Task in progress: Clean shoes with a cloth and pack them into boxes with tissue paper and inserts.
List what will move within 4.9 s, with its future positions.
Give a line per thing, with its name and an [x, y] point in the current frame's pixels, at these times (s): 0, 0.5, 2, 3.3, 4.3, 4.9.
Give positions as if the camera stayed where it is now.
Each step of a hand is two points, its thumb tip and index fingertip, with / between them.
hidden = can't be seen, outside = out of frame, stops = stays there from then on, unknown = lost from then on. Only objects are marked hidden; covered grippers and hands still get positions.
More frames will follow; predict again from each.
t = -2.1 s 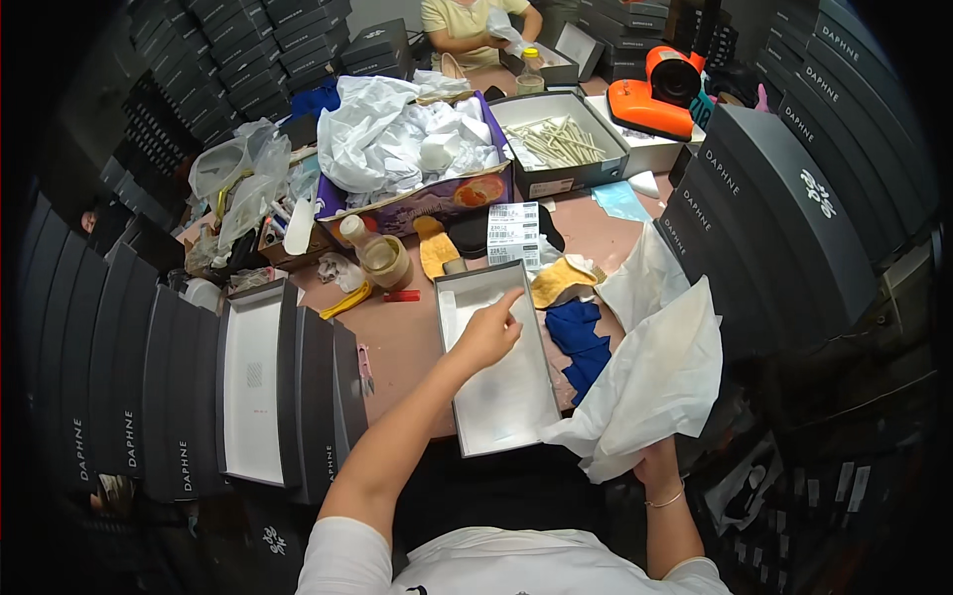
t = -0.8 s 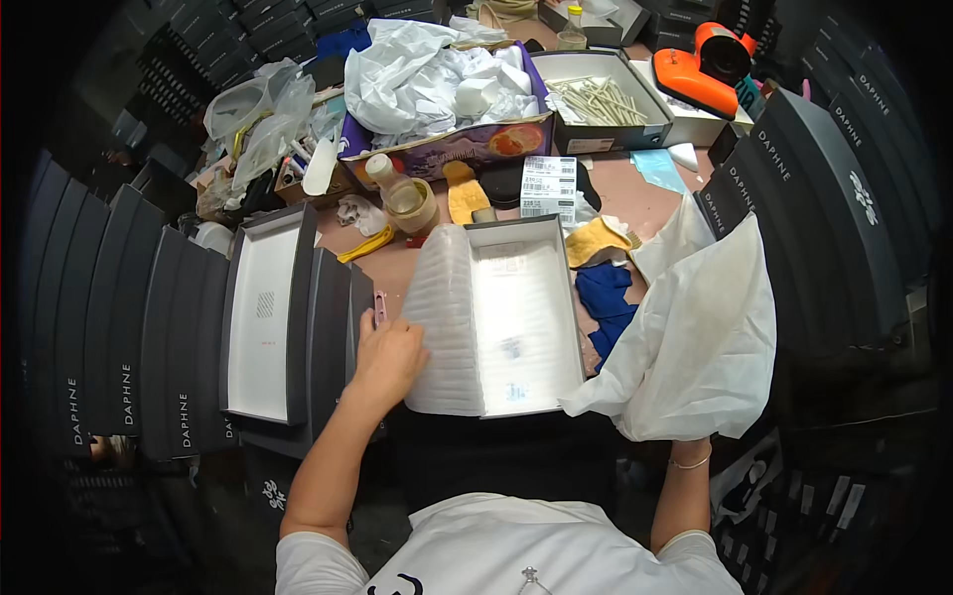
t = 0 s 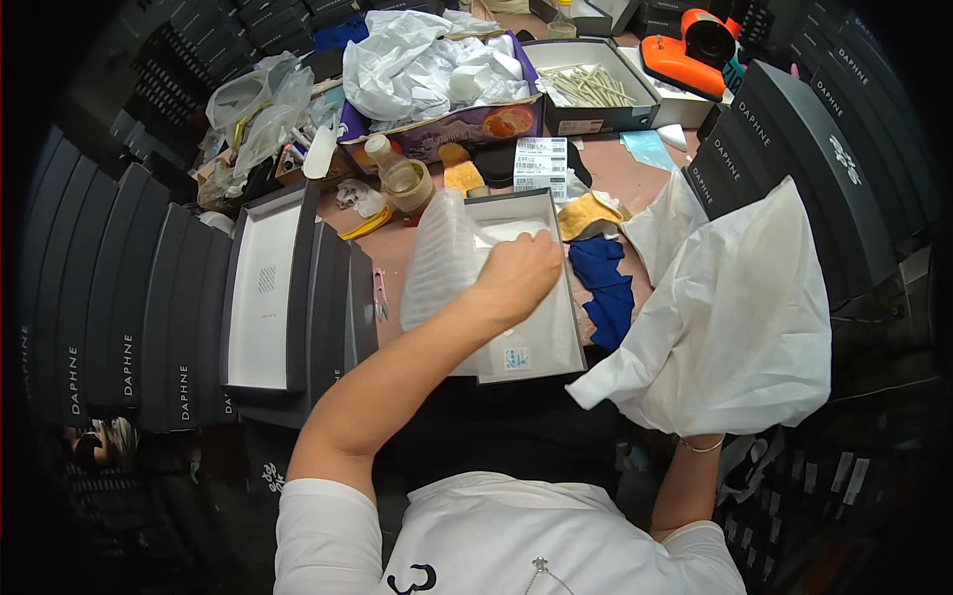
dark gray shoebox base: [524, 290] [517, 259] [500, 291] [500, 291] [500, 291] [497, 275]
white foam wrapping sheet: [484, 290] [469, 282] [562, 266] [551, 279] [591, 248] [489, 245]
shoe in white dust bag: [730, 320] [573, 269] [486, 282] hidden hidden hidden
shoe in white dust bag: [664, 226] [664, 226] [698, 248] [349, 368] [470, 286] hidden
left hand: [542, 275]/[546, 262] [532, 384]/[530, 358] [532, 325]/[510, 273] [432, 393]/[426, 359] [538, 288]/[505, 256] [524, 360]/[514, 321]
right hand: [713, 353]/[702, 313] [599, 275]/[579, 255] [725, 287]/[726, 259] [475, 457]/[451, 433] [617, 319]/[618, 303] [346, 282]/[301, 269]

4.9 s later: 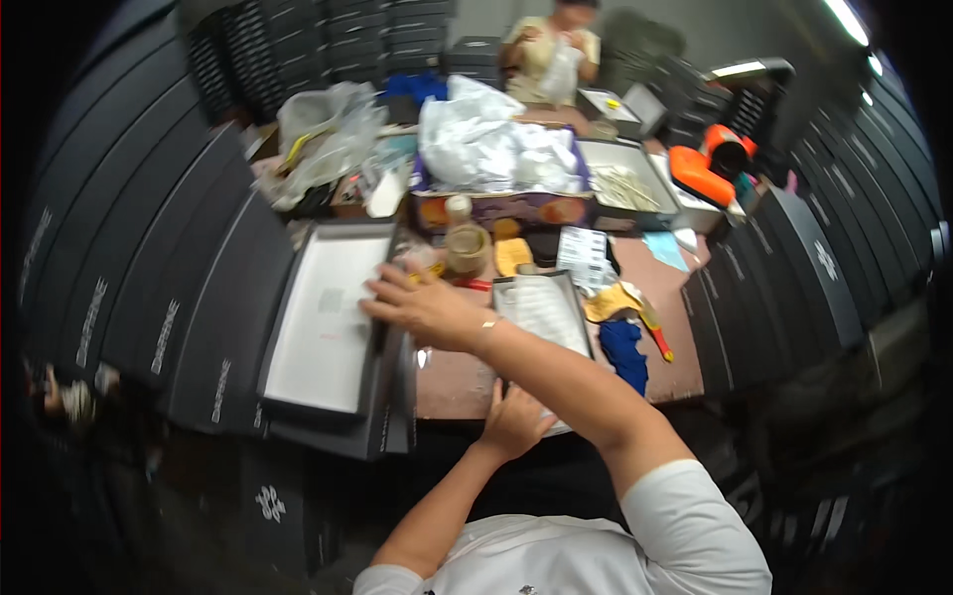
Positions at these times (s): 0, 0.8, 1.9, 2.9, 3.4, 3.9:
dark gray shoebox base: [542, 342] [536, 362] [841, 281] [841, 281] hidden hidden
dark gray shoebox lid: [331, 317] [538, 353] [854, 238] [854, 238] hidden hidden
dark gray shoebox base: hidden [374, 394] [374, 394] [529, 372] [554, 355] [554, 355]
dark gray shoebox lid: [369, 402] [369, 402] [369, 402] [558, 340] [339, 306] [382, 331]
left hand: [557, 417]/[551, 383] [506, 358]/[499, 352] [540, 359]/[531, 267] [476, 347]/[484, 344] [368, 378]/[355, 363] [404, 353]/[401, 324]
right hand: [415, 323]/[377, 299] [567, 332]/[572, 341] [879, 354]/[867, 333] [583, 349]/[573, 360] [570, 356]/[577, 329] [596, 325]/[583, 315]

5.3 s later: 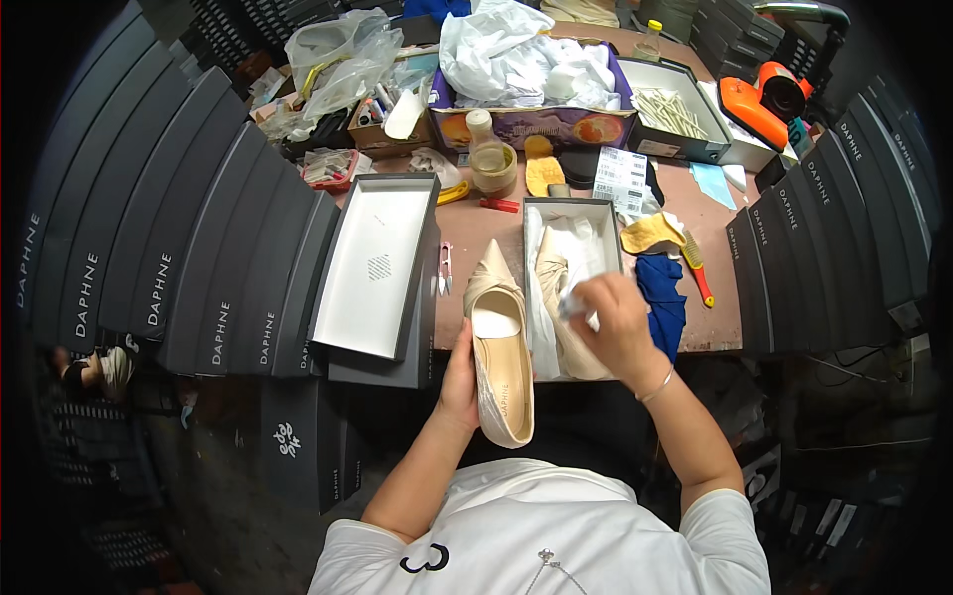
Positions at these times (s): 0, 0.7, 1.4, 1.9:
beige pointed-toe shoe: [499, 345] [518, 359] [505, 348] [496, 357]
small white cloth wad: [575, 305] [510, 317] [508, 378] [572, 284]
left hand: [464, 321]/[516, 323] [479, 339]/[517, 332] [466, 331]/[505, 323] [466, 335]/[514, 340]
right hand: [574, 317]/[572, 295] [503, 349]/[508, 326] [519, 395]/[508, 384] [583, 291]/[582, 254]

